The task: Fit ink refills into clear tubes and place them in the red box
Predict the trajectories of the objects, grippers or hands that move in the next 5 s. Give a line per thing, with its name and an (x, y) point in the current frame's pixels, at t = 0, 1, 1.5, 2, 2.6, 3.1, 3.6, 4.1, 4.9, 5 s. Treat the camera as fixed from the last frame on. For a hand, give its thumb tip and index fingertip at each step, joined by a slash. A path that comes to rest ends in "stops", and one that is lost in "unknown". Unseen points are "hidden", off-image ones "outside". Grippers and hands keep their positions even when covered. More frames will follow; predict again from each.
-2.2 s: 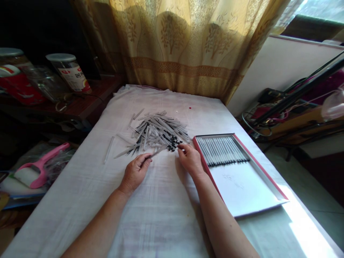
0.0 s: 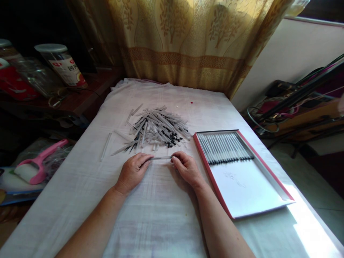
clear pen tube: (160, 158) (159, 156) (161, 156) (164, 154) (176, 147) (173, 152) (169, 154) (165, 162) (177, 150) (205, 137)
black pen end plug: (173, 159) (175, 156) (177, 155) (180, 153) hidden hidden hidden hidden hidden hidden
left hand: (150, 161)/(154, 157) (150, 159)/(148, 157) (150, 159)/(150, 161) (154, 157)/(153, 155) (156, 144)/(158, 141) (153, 155)/(154, 151) (154, 157)/(155, 154) (156, 161)/(158, 160) (152, 154)/(152, 144) (153, 155)/(153, 146)
right hand: (173, 158)/(171, 159) (175, 155)/(174, 156) (178, 154)/(176, 155) (180, 152)/(178, 151) (189, 148)/(188, 148) (186, 151)/(185, 151) (183, 152)/(182, 153) (175, 165)/(171, 164) (189, 153)/(185, 152) (210, 145)/(207, 144)

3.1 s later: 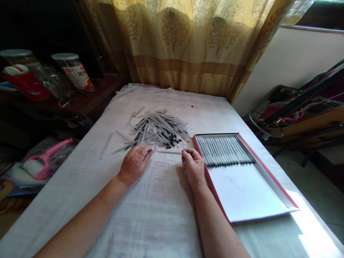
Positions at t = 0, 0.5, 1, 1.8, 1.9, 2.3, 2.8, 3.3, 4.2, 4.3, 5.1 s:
clear pen tube: (170, 152) (166, 154) (163, 162) (175, 150) (202, 138) (212, 146) hidden hidden hidden hidden hidden
left hand: (151, 154)/(152, 151) (152, 157)/(154, 154) (154, 160)/(156, 160) (150, 153)/(151, 144) (151, 154)/(152, 145) (151, 158)/(155, 151) (152, 158)/(155, 152) (152, 158)/(156, 153) (150, 155)/(153, 152) (148, 154)/(151, 151) (146, 152)/(149, 149)
right hand: (184, 151)/(183, 152) (180, 152)/(180, 153) (172, 165)/(169, 164) (186, 153)/(183, 152) (207, 146)/(205, 146) (217, 150)/(216, 152) (212, 149)/(212, 151) (167, 142)/(168, 142) (170, 145)/(168, 144) (169, 144)/(168, 142) (198, 133)/(198, 135)

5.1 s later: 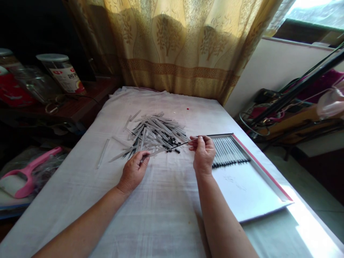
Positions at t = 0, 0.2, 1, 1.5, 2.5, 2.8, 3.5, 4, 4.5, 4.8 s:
clear pen tube: (155, 153) (155, 153) (157, 153) (157, 155) (159, 156) (160, 159) (161, 160) stops
black pen end plug: hidden hidden hidden hidden (173, 152) (176, 156) (174, 157) (173, 159) (174, 164) (174, 162)
left hand: (147, 158)/(149, 154) (148, 158)/(149, 155) (149, 159)/(152, 156) (151, 160)/(152, 156) (151, 161)/(153, 158) (152, 163)/(154, 159) (153, 163)/(155, 160) (153, 164)/(155, 161) stops
right hand: (200, 136)/(199, 138) (202, 134)/(202, 136) (173, 147)/(168, 143) (172, 152)/(170, 150) (173, 153)/(172, 153) (176, 159)/(175, 156) (174, 160)/(172, 156) (174, 161)/(171, 158) (173, 158)/(174, 168) (174, 160)/(172, 160)

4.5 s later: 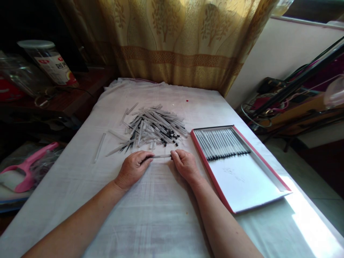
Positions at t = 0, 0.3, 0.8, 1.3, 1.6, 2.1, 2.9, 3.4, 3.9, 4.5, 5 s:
clear pen tube: (160, 156) (160, 155) (159, 155) (160, 155) (160, 154) (159, 153) (160, 156) (157, 157) (161, 155) (180, 146) (177, 151)
left hand: (151, 158)/(154, 156) (151, 158)/(153, 156) (151, 158)/(154, 155) (150, 158)/(148, 159) (150, 158)/(149, 157) (150, 157)/(148, 157) (152, 160)/(151, 159) (151, 160)/(150, 158) (154, 159)/(153, 155) (150, 146)/(152, 145) (147, 155)/(148, 148)
right hand: (171, 151)/(171, 161) (172, 153)/(169, 153) (172, 155)/(171, 154) (174, 154)/(172, 153) (174, 153)/(172, 153) (174, 153)/(173, 152) (174, 152)/(174, 153) (170, 153)/(167, 152) (178, 149)/(174, 149) (195, 148)/(192, 149) (195, 148)/(191, 150)

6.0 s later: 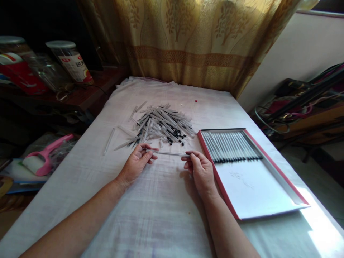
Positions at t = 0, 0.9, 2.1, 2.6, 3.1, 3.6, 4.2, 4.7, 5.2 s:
clear pen tube: (171, 153) (169, 161) (228, 140) (219, 146) hidden hidden hidden hidden hidden
clear pen tube: hidden hidden hidden hidden hidden hidden (182, 142) (165, 149) (156, 147)
clear pen cap: (151, 150) (155, 158) hidden hidden hidden hidden hidden hidden hidden
left hand: (155, 151)/(150, 149) (158, 159)/(157, 156) (158, 155)/(157, 150) (159, 157)/(157, 153) (158, 157)/(158, 153) (157, 156)/(158, 153) (157, 158)/(158, 153) (153, 155)/(156, 152) (150, 152)/(151, 148)
right hand: (190, 153)/(186, 153) (181, 163)/(177, 163) (236, 147)/(234, 148) (223, 150)/(222, 150) (219, 143)/(218, 143) (175, 138)/(176, 138) (192, 146)/(190, 143) (178, 142)/(175, 140) (178, 141)/(177, 141)

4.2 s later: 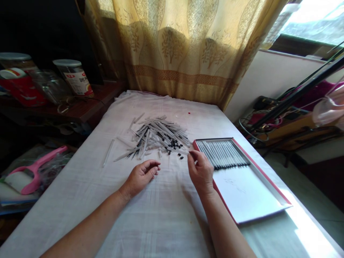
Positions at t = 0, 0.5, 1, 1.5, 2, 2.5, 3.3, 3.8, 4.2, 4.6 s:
clear pen tube: (181, 151) (165, 158) (157, 157) (159, 158) (160, 160) (163, 161) (163, 160) (164, 161) stops
black ink refill: hidden hidden hidden (189, 152) (179, 154) hidden hidden hidden hidden hidden
black pen end plug: hidden hidden hidden hidden hidden hidden (182, 158) (177, 158) stops
left hand: (158, 167)/(159, 163) (154, 165)/(156, 162) (151, 162)/(151, 158) (151, 162)/(152, 158) (153, 164)/(154, 160) (156, 168)/(158, 164) (155, 166)/(156, 163) (155, 167)/(157, 164) stops
right hand: (190, 155)/(188, 153) (177, 152)/(174, 150) (176, 150)/(175, 151) (211, 146)/(210, 148) (197, 146)/(195, 148) (175, 160)/(171, 151) (183, 159)/(181, 157) (179, 158)/(178, 156) (176, 160)/(175, 157) (178, 163)/(175, 160)

